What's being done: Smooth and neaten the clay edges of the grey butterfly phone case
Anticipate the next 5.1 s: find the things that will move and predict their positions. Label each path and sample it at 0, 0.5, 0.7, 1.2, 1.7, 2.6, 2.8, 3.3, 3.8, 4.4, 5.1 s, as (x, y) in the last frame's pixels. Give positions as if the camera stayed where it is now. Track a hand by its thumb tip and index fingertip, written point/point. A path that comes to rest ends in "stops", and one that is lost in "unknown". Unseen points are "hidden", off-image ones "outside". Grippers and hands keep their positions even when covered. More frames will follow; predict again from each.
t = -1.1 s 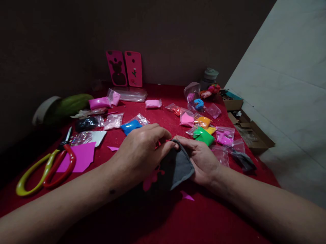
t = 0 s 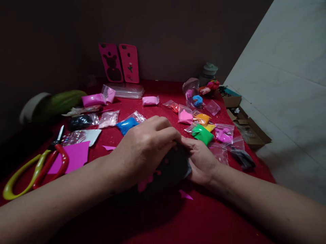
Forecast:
grey clay phone case with pink butterfly: (151, 178) (151, 178) (150, 178) (150, 177) (149, 177) (151, 176) (152, 176) (153, 173) stops
left hand: (175, 138)/(179, 142) (176, 140)/(178, 147) (176, 140)/(178, 147) (162, 134)/(162, 141) (165, 139)/(163, 149) (163, 142)/(163, 147) (165, 143)/(162, 145) (161, 143)/(160, 146) (161, 144)/(161, 146) (159, 143)/(158, 147) (156, 143)/(154, 150)
right hand: (170, 139)/(169, 137) (169, 138)/(165, 140) (169, 138)/(167, 143) (174, 134)/(176, 144) (174, 134)/(175, 147) (173, 137)/(174, 145) (173, 137)/(175, 144) (175, 137)/(177, 145) (174, 136)/(176, 146) (173, 136)/(175, 144) (175, 137)/(175, 143)

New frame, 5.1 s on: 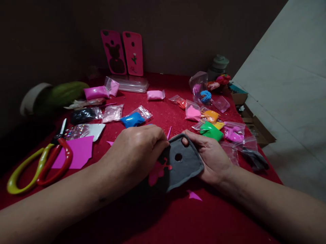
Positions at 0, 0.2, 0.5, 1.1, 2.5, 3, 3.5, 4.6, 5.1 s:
grey clay phone case with pink butterfly: (161, 170) (162, 167) (163, 166) (163, 166) (163, 163) (164, 164) (163, 164) (162, 166) (162, 166)
left hand: (165, 140)/(162, 147) (165, 140)/(158, 150) (162, 133)/(152, 150) (160, 143)/(161, 146) (154, 140)/(156, 148) (150, 142)/(154, 152) (148, 143)/(149, 155) (165, 139)/(164, 144) (162, 141)/(160, 145)
right hand: (183, 134)/(185, 141) (184, 133)/(187, 141) (184, 133)/(187, 139) (185, 132)/(188, 139) (184, 131)/(190, 139) (186, 132)/(189, 138) (185, 131)/(191, 139) (185, 132)/(187, 141) (185, 132)/(188, 140)

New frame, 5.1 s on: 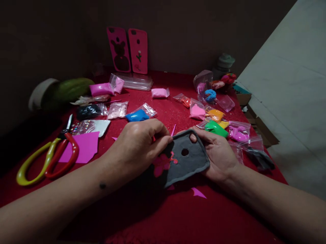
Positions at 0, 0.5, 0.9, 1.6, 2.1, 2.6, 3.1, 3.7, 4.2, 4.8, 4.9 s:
grey clay phone case with pink butterfly: (167, 162) (168, 161) (167, 160) (165, 170) (167, 165) (170, 156) (170, 155) (171, 151) (173, 148) (175, 151) (176, 149)
left hand: (168, 137)/(166, 142) (167, 137)/(165, 141) (171, 133)/(170, 140) (174, 143)/(168, 156) (169, 142)/(169, 149) (166, 140)/(170, 139) (166, 135)/(166, 140) (163, 132)/(170, 134) unknown
right hand: (190, 129)/(194, 138) (191, 129)/(197, 138) (190, 127)/(198, 139) (188, 130)/(195, 141) (191, 128)/(200, 140) (193, 128)/(201, 135) (192, 126)/(201, 134) (195, 125)/(203, 131) (196, 125)/(202, 129) (200, 119)/(202, 122) (201, 118)/(201, 119)

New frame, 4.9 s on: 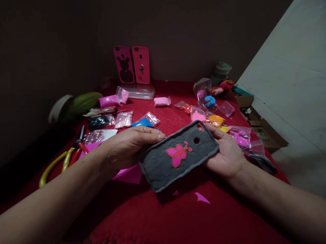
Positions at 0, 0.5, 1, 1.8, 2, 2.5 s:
grey clay phone case with pink butterfly: (179, 155) (175, 131) (176, 130) (226, 118) (218, 126) (184, 148)
left hand: (167, 137)/(168, 143) (161, 123)/(170, 125) (163, 124)/(174, 126) (166, 136)/(167, 138) (172, 151)/(174, 151) (146, 136)/(150, 137)
right hand: (202, 125)/(201, 126) (192, 135)/(191, 126) (193, 134)/(190, 126) (235, 118)/(232, 104) (230, 121)/(228, 108) (197, 140)/(192, 131)

